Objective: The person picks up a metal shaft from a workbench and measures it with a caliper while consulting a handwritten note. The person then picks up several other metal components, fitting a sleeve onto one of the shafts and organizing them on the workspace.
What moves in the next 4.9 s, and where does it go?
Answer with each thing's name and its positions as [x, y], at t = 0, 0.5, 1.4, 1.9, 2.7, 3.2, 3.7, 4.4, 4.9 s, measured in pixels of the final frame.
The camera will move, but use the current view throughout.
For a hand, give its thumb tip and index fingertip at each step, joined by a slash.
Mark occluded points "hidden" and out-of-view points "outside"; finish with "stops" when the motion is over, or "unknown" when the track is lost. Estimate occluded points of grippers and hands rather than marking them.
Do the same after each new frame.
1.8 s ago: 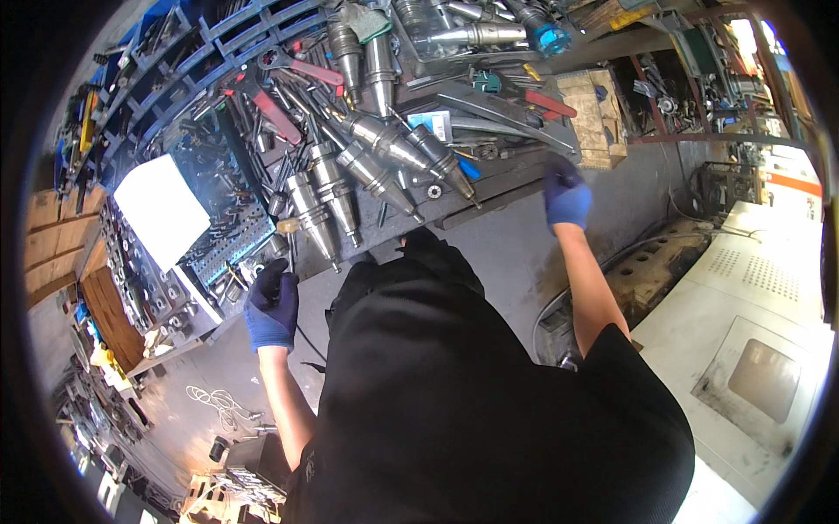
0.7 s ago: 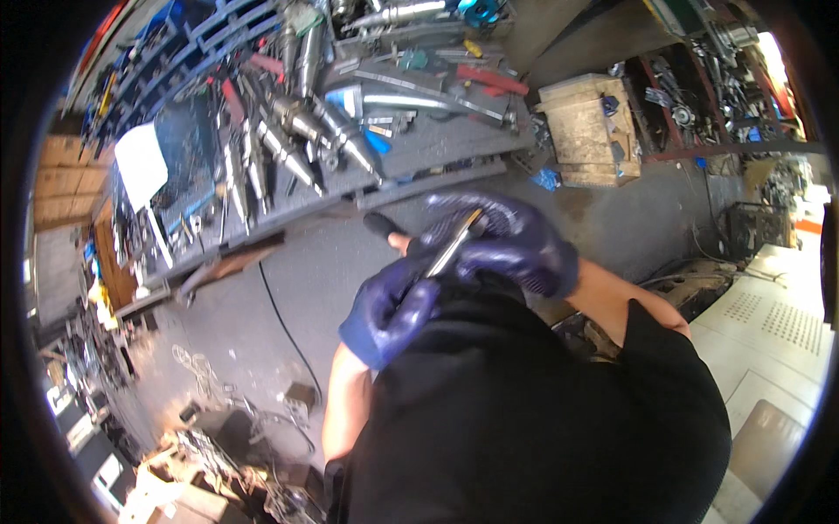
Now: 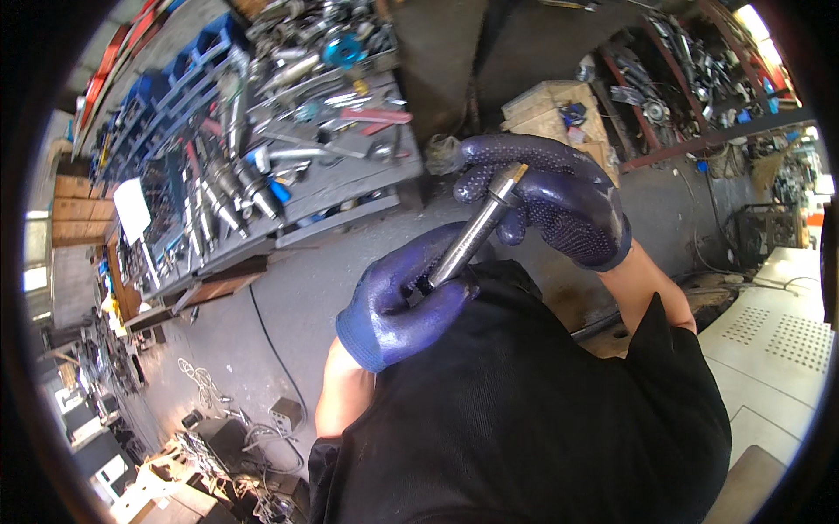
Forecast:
steel cutter shaft with gold insert: [477, 228] [630, 147] [635, 62] hidden [690, 40] [593, 93] [489, 141] [386, 177] [402, 163]
left hand: [454, 295]/[466, 236] [605, 213]/[608, 163] [591, 69]/[610, 91] [658, 3]/outside [690, 69]/[669, 24] [604, 126]/[583, 114] [510, 171]/[505, 166] [409, 194]/[413, 199] [424, 179]/[429, 184]
right hand: [532, 181]/[479, 154] [674, 123]/[615, 89] [660, 65]/[642, 21] unknown

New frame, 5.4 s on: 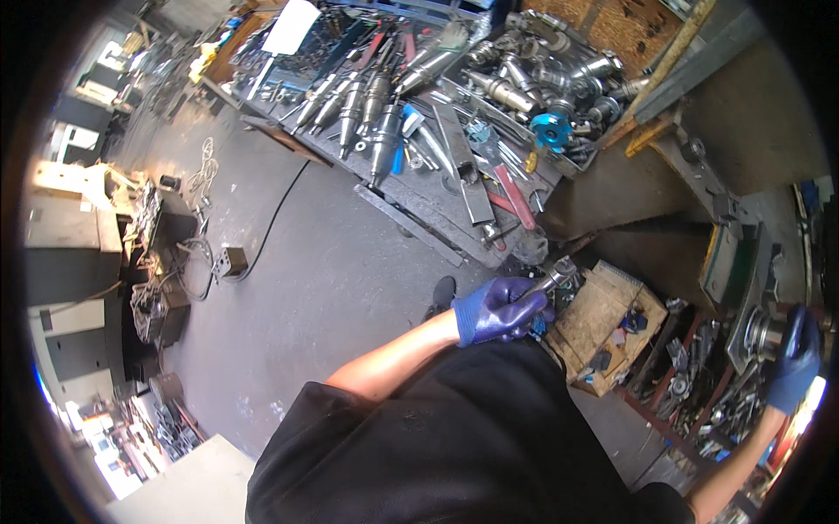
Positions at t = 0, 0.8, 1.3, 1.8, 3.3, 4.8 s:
steel cutter shaft with gold insert: [544, 284] [477, 310] [346, 201] [295, 179] [332, 120] [349, 174]
steel tool holder with wide chuck: [771, 335] [735, 389] hidden hidden hidden hidden
small steel collet sleeve: hidden hidden [281, 97] [281, 97] hidden [291, 116]
left hand: [545, 301]/[548, 314] [413, 329]/[417, 309] [280, 239]/[288, 240] [258, 176]/[260, 167] [302, 110]/[308, 102] [295, 123]/[302, 112]
right hand: [802, 324]/[806, 310] [429, 325]/[433, 288] [282, 174]/[285, 169] [263, 148]/[270, 145] [281, 94]/[294, 92] [324, 104]/[330, 108]

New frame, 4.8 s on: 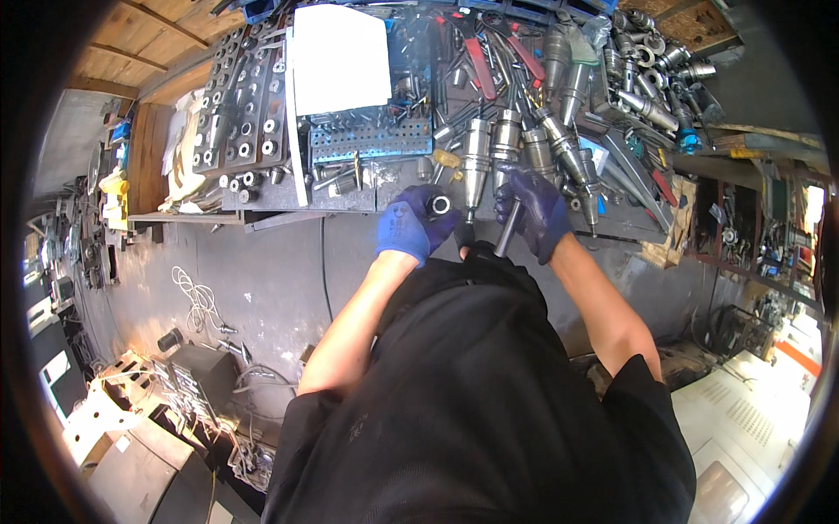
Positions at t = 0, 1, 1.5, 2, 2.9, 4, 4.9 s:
steel cutter shaft with gold insert: [509, 225] hidden hidden hidden [629, 201] stops
steel tool holder with wide chuck: hidden hidden hidden hidden hidden [793, 227] [812, 238]
tapered steel collet tool holder: [539, 155] [531, 151] [540, 168] [552, 199] [560, 255] [596, 258] [579, 274]
round steel collet nut: [534, 136] [528, 139] [534, 137] [556, 188] [583, 249] [608, 244] [594, 255]
left hand: [452, 211]/[438, 190] [461, 207]/[450, 176] [498, 256]/[496, 227] [572, 214]/[549, 179] [565, 271]/[562, 244] [601, 280]/[597, 256] [590, 291]/[577, 270]
right hand: [510, 174]/[505, 173] [527, 162]/[540, 159] [527, 159]/[547, 148] [545, 212]/[547, 178] [623, 242]/[612, 230] [795, 223]/[798, 233] [824, 239]/[824, 226]

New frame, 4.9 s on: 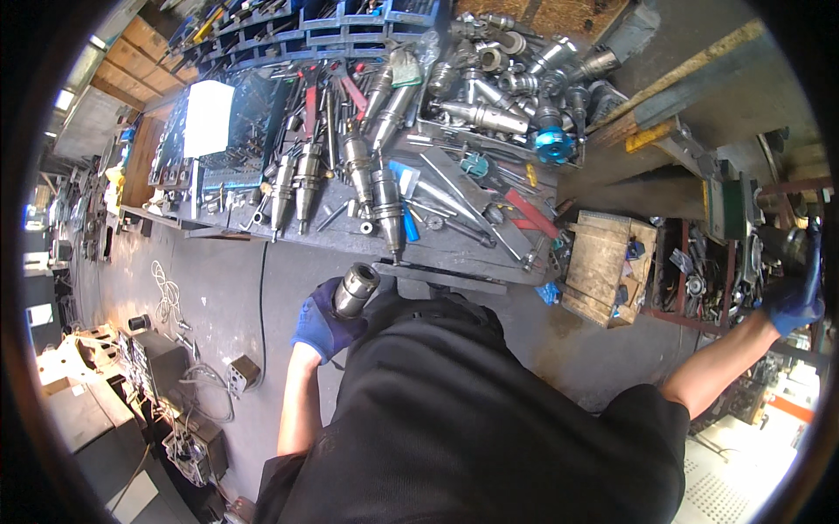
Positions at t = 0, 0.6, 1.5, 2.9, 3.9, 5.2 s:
steel tool holder with wide chuck: [791, 249] [445, 93] [453, 94] stops
tapered steel collet tool holder: [350, 297] [320, 317] [354, 284] [381, 296] stops
round steel collet nut: [362, 278] [333, 301] [377, 276] [397, 291] [397, 292] [399, 283]
left hand: [365, 318]/[350, 293] [335, 337]/[326, 309] [362, 300]/[356, 270] [375, 310]/[379, 284] stops
right hand: [810, 241]/[808, 219] [445, 109]/[445, 84] [374, 281]/[362, 256] [395, 280]/[391, 273] [394, 287]/[393, 284] [405, 268]/[399, 272]

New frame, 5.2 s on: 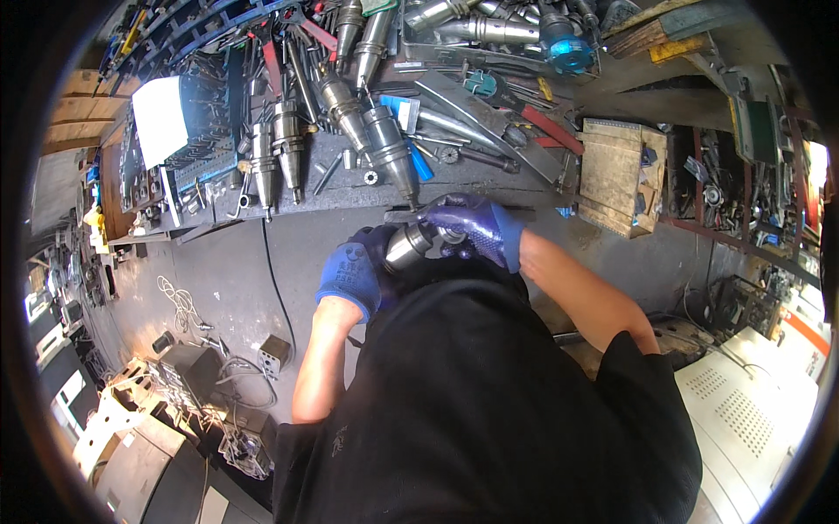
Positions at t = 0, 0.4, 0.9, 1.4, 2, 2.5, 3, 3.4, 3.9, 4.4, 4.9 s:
tapered steel collet tool holder: [402, 249] [345, 209] [348, 212] [438, 204] [322, 190] [307, 171] stops
round steel collet nut: [425, 234] [486, 221] [468, 206] [498, 216] [501, 224] [498, 226] [496, 224] [480, 197] [472, 199] [469, 192] [465, 201]
small steel collet sleeve: [244, 200] [244, 200] [244, 200] [244, 200] [244, 200] [244, 202] [331, 185] [396, 188] [464, 194] stops
left hand: [399, 271]/[395, 238] [372, 222]/[345, 190] [367, 228]/[348, 195] [456, 219]/[447, 178] [355, 191]/[323, 183] [265, 194]/[246, 187] [341, 188]/[330, 174] [468, 210]/[467, 184] [458, 204]/[454, 192] [469, 204]/[463, 186] [472, 212]/[472, 190]
right hand: [429, 217]/[421, 221] [477, 210]/[461, 205] [461, 223]/[447, 180] [494, 195]/[479, 193] [488, 204]/[479, 202] [486, 204]/[479, 202] [491, 207]/[483, 191] [470, 205]/[477, 166] [468, 216]/[460, 168] [476, 183]/[481, 181] [460, 157]/[460, 147]

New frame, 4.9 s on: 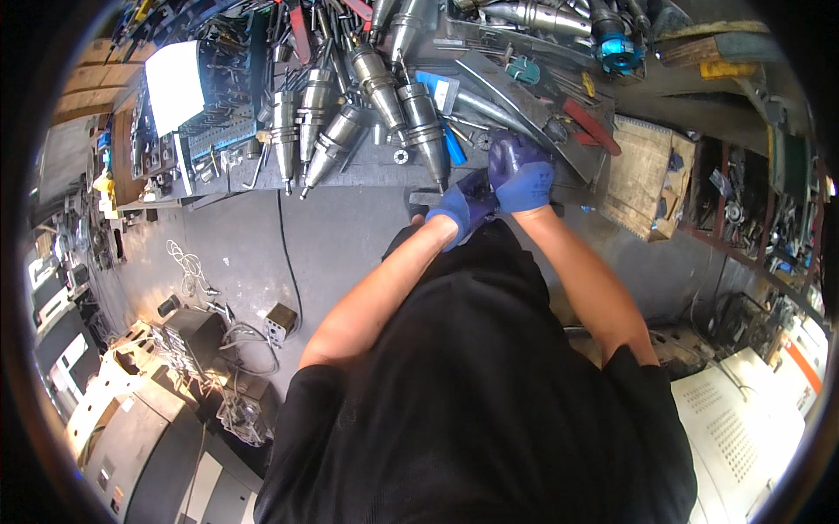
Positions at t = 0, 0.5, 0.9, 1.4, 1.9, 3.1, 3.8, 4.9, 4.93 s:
steel cutter shaft with gold insert: hidden hidden hidden [538, 161] [527, 181] [514, 187] hidden [780, 315] [781, 314]
tapered steel collet tool holder: [333, 144] [333, 144] [333, 144] [333, 144] [333, 144] [347, 117] [330, 123] hidden hidden
round steel collet nut: [496, 187] [496, 177] [506, 180] [506, 177] [506, 180] [502, 180] [484, 173] [768, 309] [768, 309]
small steel collet sleeve: [497, 181] [500, 181] [502, 182] [505, 178] [501, 180] hidden hidden [776, 314] [775, 314]
left hand: [500, 198]/[502, 176] [500, 189]/[505, 173] [504, 183]/[499, 168] [507, 191]/[500, 161] [514, 190]/[507, 159] [347, 145]/[335, 102] [344, 137]/[330, 104] unknown
right hand: [496, 141]/[497, 132] [506, 130]/[508, 124] [530, 162]/[532, 149] [544, 175]/[549, 162] [520, 187]/[524, 176] [497, 184]/[501, 165] [478, 175]/[468, 166] [774, 313]/[769, 304] [774, 311]/[769, 302]

